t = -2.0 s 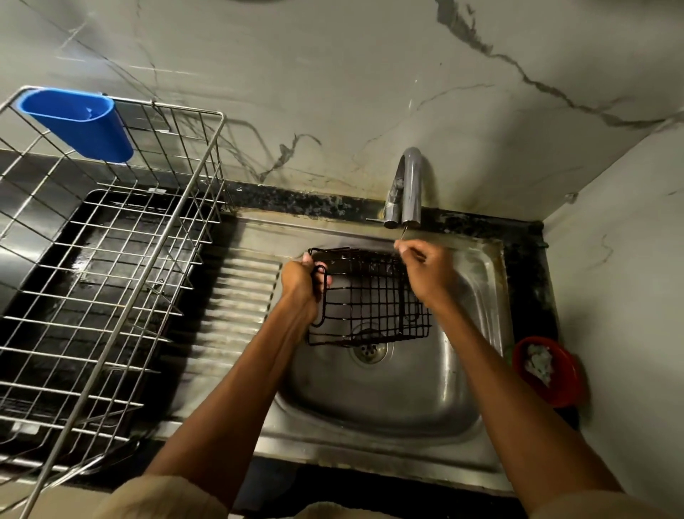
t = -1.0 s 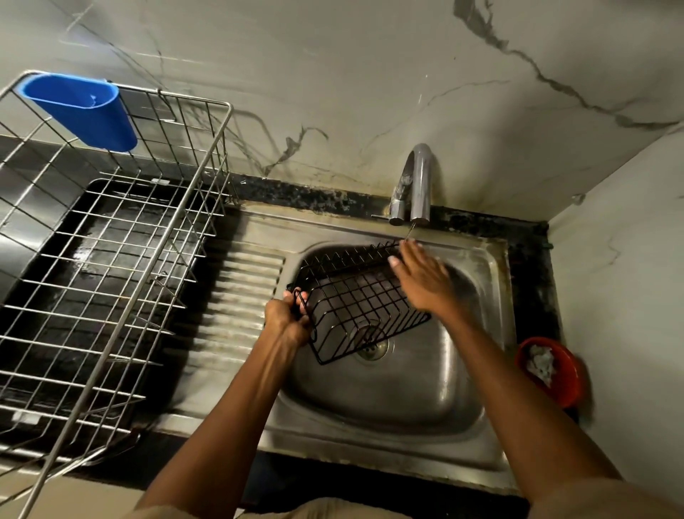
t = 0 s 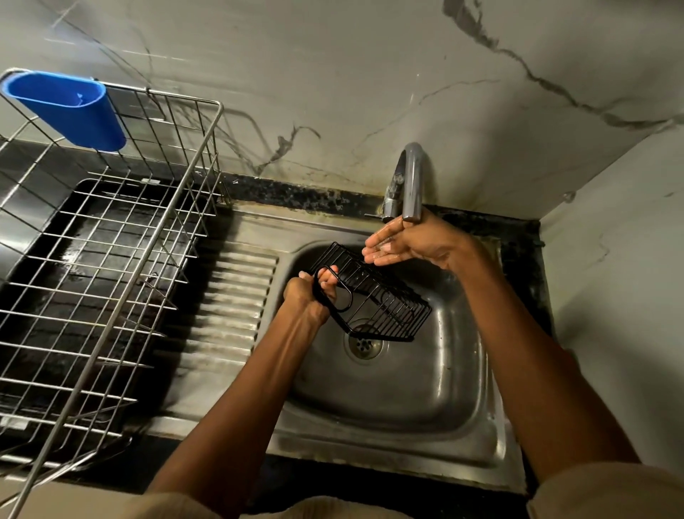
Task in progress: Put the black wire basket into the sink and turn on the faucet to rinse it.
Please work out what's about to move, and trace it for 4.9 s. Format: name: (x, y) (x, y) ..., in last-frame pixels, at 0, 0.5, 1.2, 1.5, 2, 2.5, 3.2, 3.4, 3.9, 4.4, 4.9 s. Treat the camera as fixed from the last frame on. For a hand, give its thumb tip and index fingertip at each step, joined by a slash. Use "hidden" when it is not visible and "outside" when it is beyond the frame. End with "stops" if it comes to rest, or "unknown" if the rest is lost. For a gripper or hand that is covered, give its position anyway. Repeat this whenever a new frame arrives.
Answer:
black wire basket: (371, 296) (359, 294) (361, 298) (362, 302) (365, 302) (350, 287) (364, 304) (358, 304) (356, 302) (380, 296) (381, 280)
left hand: (302, 277)/(325, 272) (294, 270)/(318, 265) (308, 267)/(333, 266) (314, 270)/(341, 274) (318, 273)/(344, 279) (304, 258)/(329, 260) (300, 278)/(309, 277) (286, 286)/(292, 291) (283, 329)/(308, 321) (307, 293)/(320, 301) (380, 240)/(383, 257)
right hand: (394, 255)/(373, 249) (406, 264)/(385, 263) (406, 263)/(384, 260) (407, 262)/(383, 255) (403, 261)/(379, 251) (407, 264)/(383, 266) (344, 260)/(344, 231) (395, 243)/(402, 231) (370, 230)/(371, 241) (376, 220)/(389, 247) (380, 223)/(387, 250)

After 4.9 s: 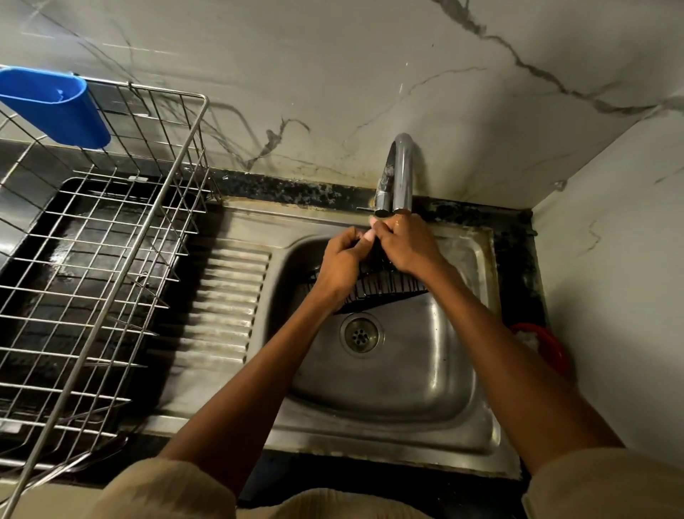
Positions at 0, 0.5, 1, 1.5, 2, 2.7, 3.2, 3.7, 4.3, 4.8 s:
black wire basket: (374, 273) (361, 286) (362, 278) (355, 279) (345, 283) (344, 297) (354, 304) (358, 299) (371, 305) (350, 282)
left hand: (372, 232)/(376, 250) (303, 251)/(307, 254) (342, 238)/(341, 263) (328, 243)/(338, 264) (306, 267)/(311, 271) (298, 290)/(293, 290) (297, 275)/(293, 296) (337, 272)/(349, 286) (357, 288)/(371, 284) (361, 302)/(362, 276)
right hand: (372, 216)/(380, 243) (379, 223)/(374, 231) (369, 223)/(377, 234) (374, 227)/(362, 233) (378, 240)/(365, 232) (379, 244)/(389, 230) (390, 248)/(399, 273) (366, 235)/(373, 242) (365, 256)/(377, 225) (369, 300)/(381, 262)

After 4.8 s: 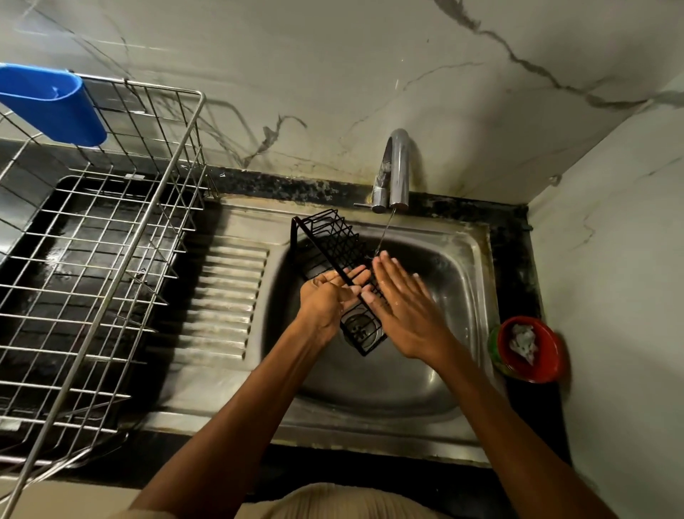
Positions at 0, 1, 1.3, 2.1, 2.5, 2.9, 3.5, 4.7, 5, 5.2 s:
black wire basket: (347, 277) (380, 299) (377, 298) (369, 285) (360, 274) (350, 264) (348, 264) (366, 284) (366, 279) (365, 272)
left hand: (359, 297)/(360, 271) (378, 316)/(385, 296) (374, 315)/(377, 293) (373, 292)/(380, 268) (365, 276)/(364, 255) (360, 267)/(360, 246) (355, 264)/(359, 247) (366, 317)/(370, 305) (342, 234)/(358, 229) (344, 243)/(359, 233)
right hand: (367, 294)/(378, 257) (400, 224)/(389, 213) (390, 233)/(375, 222) (392, 240)/(368, 230) (397, 240)/(374, 242) (403, 228)/(387, 239) (400, 225)/(386, 234) (361, 240)/(381, 224) (363, 267)/(383, 231) (374, 249)/(382, 231)

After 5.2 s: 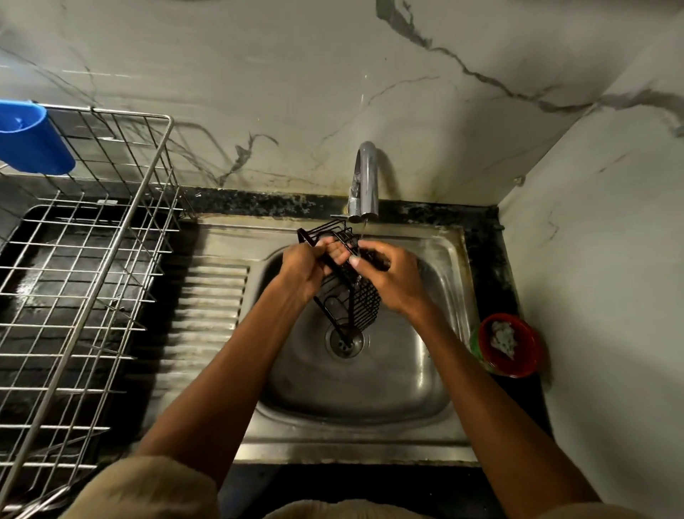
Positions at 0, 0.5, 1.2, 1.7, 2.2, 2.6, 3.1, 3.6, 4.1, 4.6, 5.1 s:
black wire basket: (344, 281) (360, 299) (350, 301) (349, 306) (340, 294) (348, 291) (347, 290) (342, 302) (351, 302) (334, 303) (340, 299)
left hand: (322, 254)/(335, 244) (341, 273)/(357, 264) (362, 299)/(368, 287) (353, 305)/(372, 293) (317, 266)/(338, 255) (341, 265)/(363, 260) (314, 273)/(328, 270) (290, 289)/(297, 291) (302, 273)/(310, 287) (299, 272)/(307, 286) (343, 277)/(354, 278)
right hand: (349, 259)/(357, 240) (345, 241)/(354, 223) (324, 239)/(343, 264) (359, 280)/(355, 266) (361, 312)/(358, 298) (348, 258)/(363, 234) (328, 250)/(337, 225) (313, 270)/(325, 232) (340, 225)/(345, 225) (335, 220)/(333, 231) (332, 248)/(359, 231)

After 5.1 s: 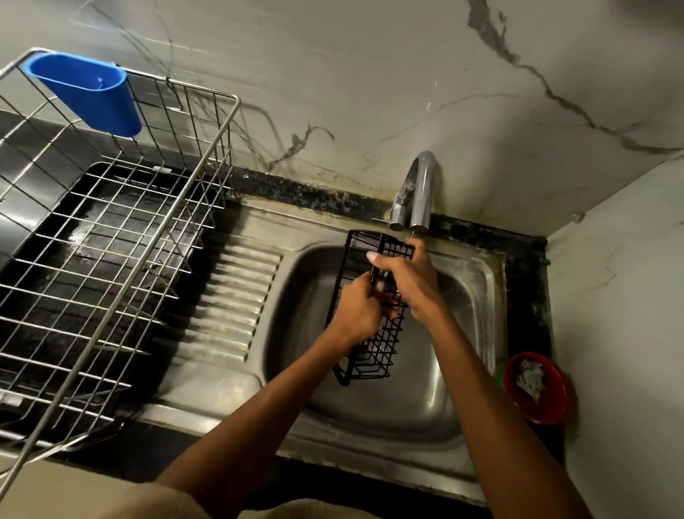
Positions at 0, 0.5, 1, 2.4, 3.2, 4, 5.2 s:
black wire basket: (370, 306) (375, 319) (379, 311) (365, 332) (354, 319) (365, 304) (358, 296)
left hand: (377, 285)/(388, 287) (393, 300)/(395, 290) (347, 281)/(346, 252) (348, 264)/(355, 268) (339, 260)/(343, 249) (355, 288)/(318, 264) (356, 293)/(305, 269)
right hand: (372, 253)/(401, 240) (395, 262)/(395, 255) (409, 259)/(392, 254) (375, 280)/(375, 269) (394, 287)/(391, 283) (374, 261)/(370, 249) (372, 261)/(361, 248)

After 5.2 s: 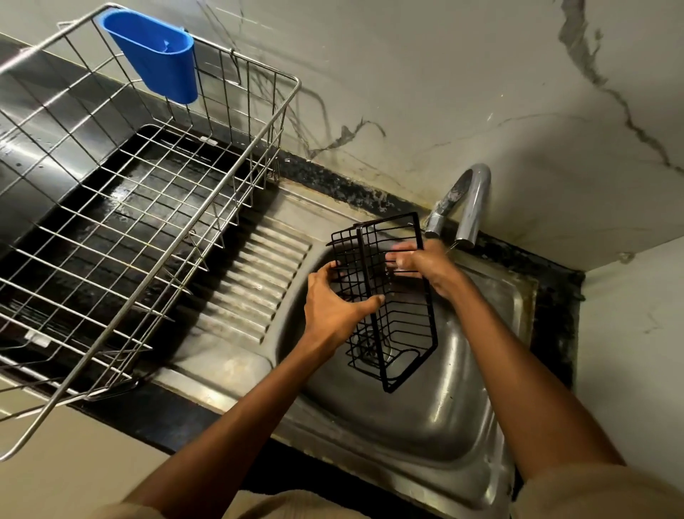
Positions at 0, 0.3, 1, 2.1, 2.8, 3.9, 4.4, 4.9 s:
black wire basket: (384, 300) (378, 290) (376, 276) (387, 271) (345, 292) (364, 282) (394, 317) (398, 320)
left hand: (387, 298)/(337, 264) (379, 288)/(329, 259) (384, 282)/(334, 251) (348, 334)/(337, 285) (301, 298)/(295, 282) (327, 315)/(317, 288) (337, 317)/(331, 288) (391, 315)/(369, 288)
right hand: (403, 267)/(393, 251) (399, 277)/(392, 263) (399, 285)/(396, 276) (432, 264)/(423, 265) (400, 293)/(398, 291) (416, 269)/(414, 267) (431, 248)/(415, 257) (418, 251)/(420, 244)

